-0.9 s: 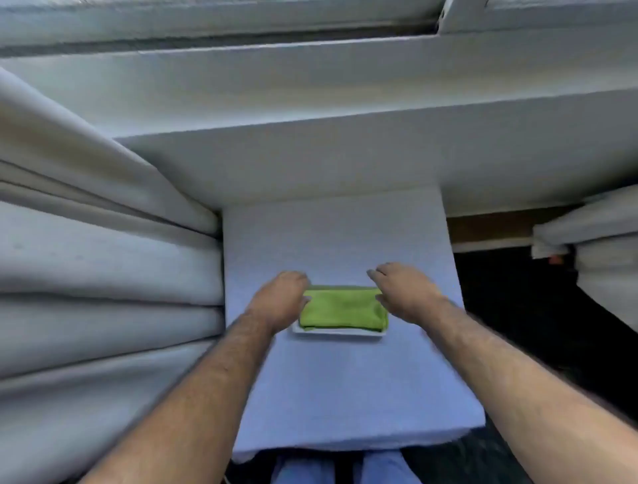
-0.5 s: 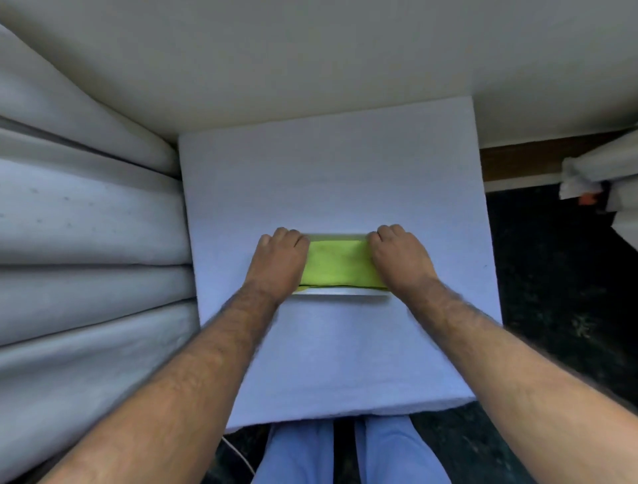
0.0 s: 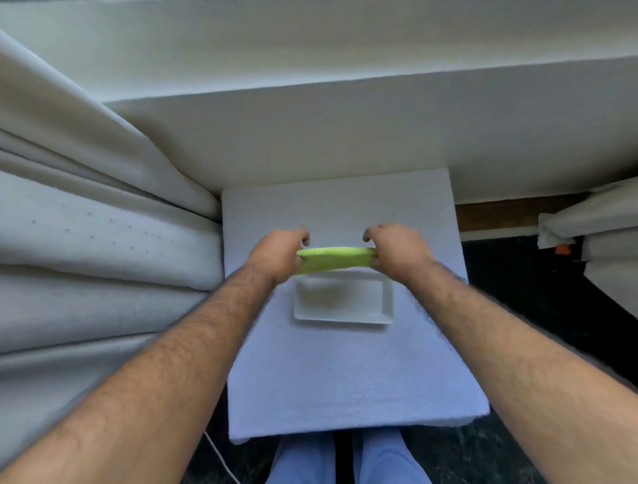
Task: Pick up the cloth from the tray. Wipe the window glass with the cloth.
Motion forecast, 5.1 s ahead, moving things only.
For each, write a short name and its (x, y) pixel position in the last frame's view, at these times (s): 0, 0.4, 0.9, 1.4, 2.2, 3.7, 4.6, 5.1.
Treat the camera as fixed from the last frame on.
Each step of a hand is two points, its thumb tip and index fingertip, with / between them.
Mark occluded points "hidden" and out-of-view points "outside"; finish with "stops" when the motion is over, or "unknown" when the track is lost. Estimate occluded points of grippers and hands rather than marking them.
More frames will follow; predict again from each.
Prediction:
folded green cloth: (336, 258) outside hidden hidden hidden hidden hidden hidden
left hand: (295, 258)/(305, 247) (232, 8)/outside unknown
right hand: (377, 254)/(370, 240) outside unknown

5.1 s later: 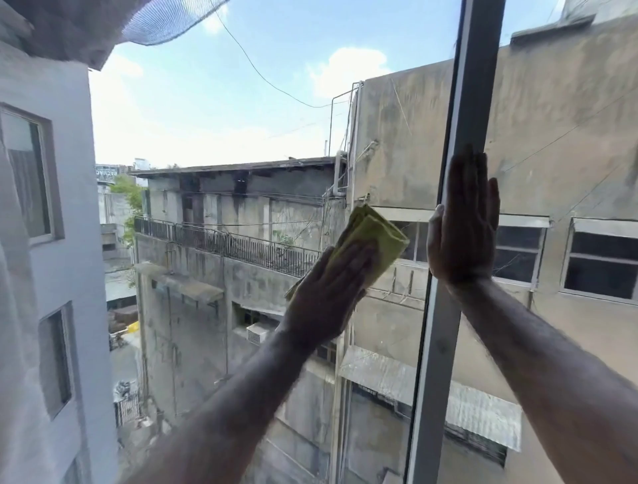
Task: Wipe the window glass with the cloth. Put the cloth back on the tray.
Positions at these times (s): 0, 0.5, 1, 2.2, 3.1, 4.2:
folded green cloth: (351, 259) (326, 152) (194, 193) (335, 242) (312, 457) outside
left hand: (358, 285)/(367, 253) (341, 169)/(341, 130) (218, 191)/(190, 165) (331, 191)/(335, 169) (275, 438)/(265, 430) outside
right hand: (454, 208)/(469, 156) (454, 209)/(468, 159) (454, 209)/(470, 158) (454, 213)/(467, 159) (346, 466)/(343, 446) outside

